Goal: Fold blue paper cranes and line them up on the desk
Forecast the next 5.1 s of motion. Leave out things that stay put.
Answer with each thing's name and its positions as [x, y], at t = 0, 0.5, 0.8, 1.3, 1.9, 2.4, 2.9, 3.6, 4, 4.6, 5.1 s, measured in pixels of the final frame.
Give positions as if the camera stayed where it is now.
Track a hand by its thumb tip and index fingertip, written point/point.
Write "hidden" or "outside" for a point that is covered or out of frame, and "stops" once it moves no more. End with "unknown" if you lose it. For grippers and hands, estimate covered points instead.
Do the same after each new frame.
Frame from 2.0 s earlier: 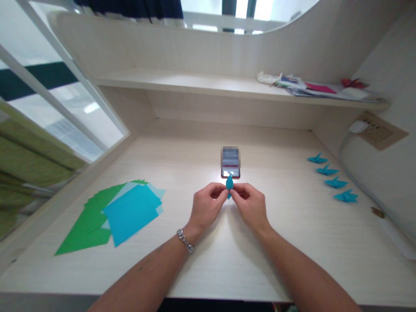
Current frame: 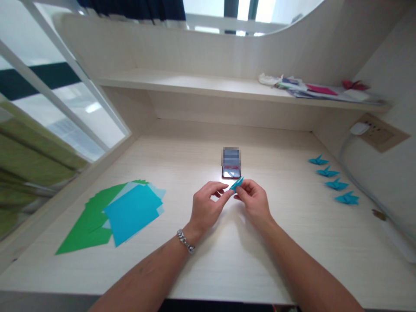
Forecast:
blue paper crane: [236, 185] [234, 185] [232, 189] [231, 193] [231, 197] [232, 200] [232, 202] [233, 204] [230, 196] [226, 192] [226, 189]
left hand: [232, 192]/[231, 189] [231, 192]/[234, 191] [229, 190]/[230, 190] [231, 192]/[232, 190] [234, 195]/[234, 196] [236, 197]/[235, 200] [237, 199]/[234, 202] [238, 200]/[235, 203] [233, 194]/[231, 196] [229, 189]/[228, 191] [228, 189]/[227, 191]
right hand: [236, 187]/[236, 186] [234, 189]/[235, 187] [232, 190]/[233, 189] [231, 192]/[231, 191] [232, 191]/[231, 191] [233, 191]/[232, 190] [234, 190]/[233, 191] [236, 187]/[236, 190] [232, 187]/[231, 191] [225, 195]/[228, 198] [225, 198]/[228, 201]

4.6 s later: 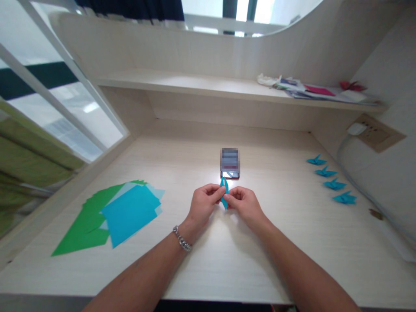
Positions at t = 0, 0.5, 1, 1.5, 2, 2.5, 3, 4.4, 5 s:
blue paper crane: [225, 192] [224, 190] [234, 192] [234, 194] [230, 189] [229, 188] [230, 193] stops
left hand: [227, 189]/[226, 191] [227, 189]/[226, 191] [235, 200]/[232, 198] [235, 198]/[235, 198] [229, 192]/[229, 190] [230, 194]/[228, 187] [229, 195]/[229, 192] [230, 197]/[229, 194] [227, 193]/[219, 187]
right hand: [223, 195]/[226, 198] [224, 198]/[227, 202] [239, 184]/[239, 181] [239, 182]/[238, 179] [230, 191]/[231, 192] [231, 192]/[233, 187] [229, 195]/[230, 192] [230, 199]/[233, 196] [227, 195]/[233, 192]

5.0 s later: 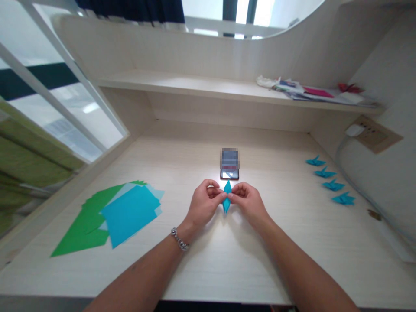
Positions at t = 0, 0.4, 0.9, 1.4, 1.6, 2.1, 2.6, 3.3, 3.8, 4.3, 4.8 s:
left hand: [227, 194]/[219, 188] [226, 191]/[216, 185] [227, 191]/[225, 186] [228, 196]/[229, 193] [228, 196]/[228, 194] [228, 197]/[229, 195] [228, 196]/[229, 193] [227, 196]/[225, 192] [228, 195]/[228, 191] [232, 198]/[231, 194] [229, 195]/[229, 201]

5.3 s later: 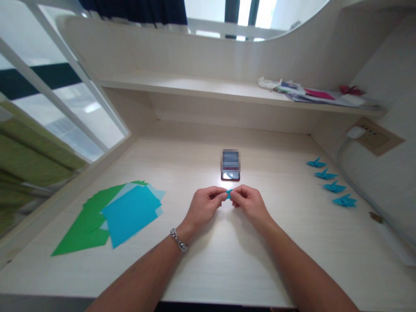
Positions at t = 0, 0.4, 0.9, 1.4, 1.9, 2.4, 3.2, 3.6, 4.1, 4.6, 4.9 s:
blue paper crane: [229, 193] [226, 191] [227, 187] [228, 188] [229, 190] [228, 191] [229, 199] [231, 201] [231, 200] [232, 202] [234, 204]
left hand: [228, 194]/[231, 194] [227, 193]/[220, 184] [230, 194]/[228, 192] [228, 191]/[228, 188] [229, 193]/[229, 190] [228, 191]/[227, 189] [231, 195]/[225, 191] [232, 198]/[228, 193] [232, 197]/[227, 193] [234, 201]/[229, 195] [236, 205]/[231, 195]

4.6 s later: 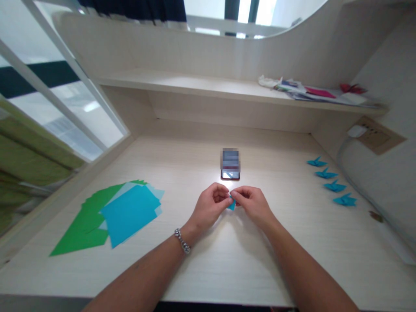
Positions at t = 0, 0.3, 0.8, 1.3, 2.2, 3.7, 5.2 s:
blue paper crane: [232, 202] [234, 204] [226, 197] [228, 190] [229, 192] [231, 198] [229, 193]
left hand: [234, 201]/[229, 194] [236, 204]/[231, 195] [229, 193]/[226, 186] [229, 193]/[228, 189] [229, 191]/[231, 196] [232, 197]/[232, 197] [231, 194]/[231, 193]

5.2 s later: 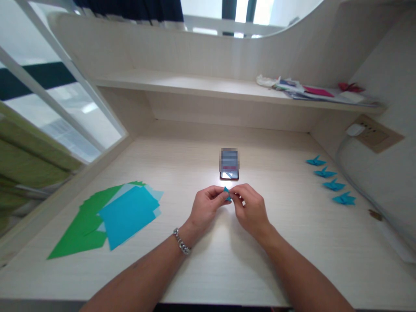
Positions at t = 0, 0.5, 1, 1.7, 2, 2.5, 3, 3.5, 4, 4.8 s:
left hand: [230, 195]/[230, 193] [229, 193]/[228, 190] [229, 193]/[229, 191] [228, 191]/[228, 194] [229, 191]/[230, 190] [229, 193]/[226, 193] [228, 190]/[228, 196] [228, 193]/[223, 191] [228, 194]/[228, 192] [230, 196]/[228, 206]
right hand: [235, 195]/[228, 195] [231, 193]/[229, 194] [230, 193]/[230, 195] [231, 192]/[228, 194] [232, 191]/[230, 194] [232, 192]/[231, 195] [232, 190]/[231, 192] [233, 191]/[236, 183] [232, 193]/[233, 193] [230, 197]/[233, 205]

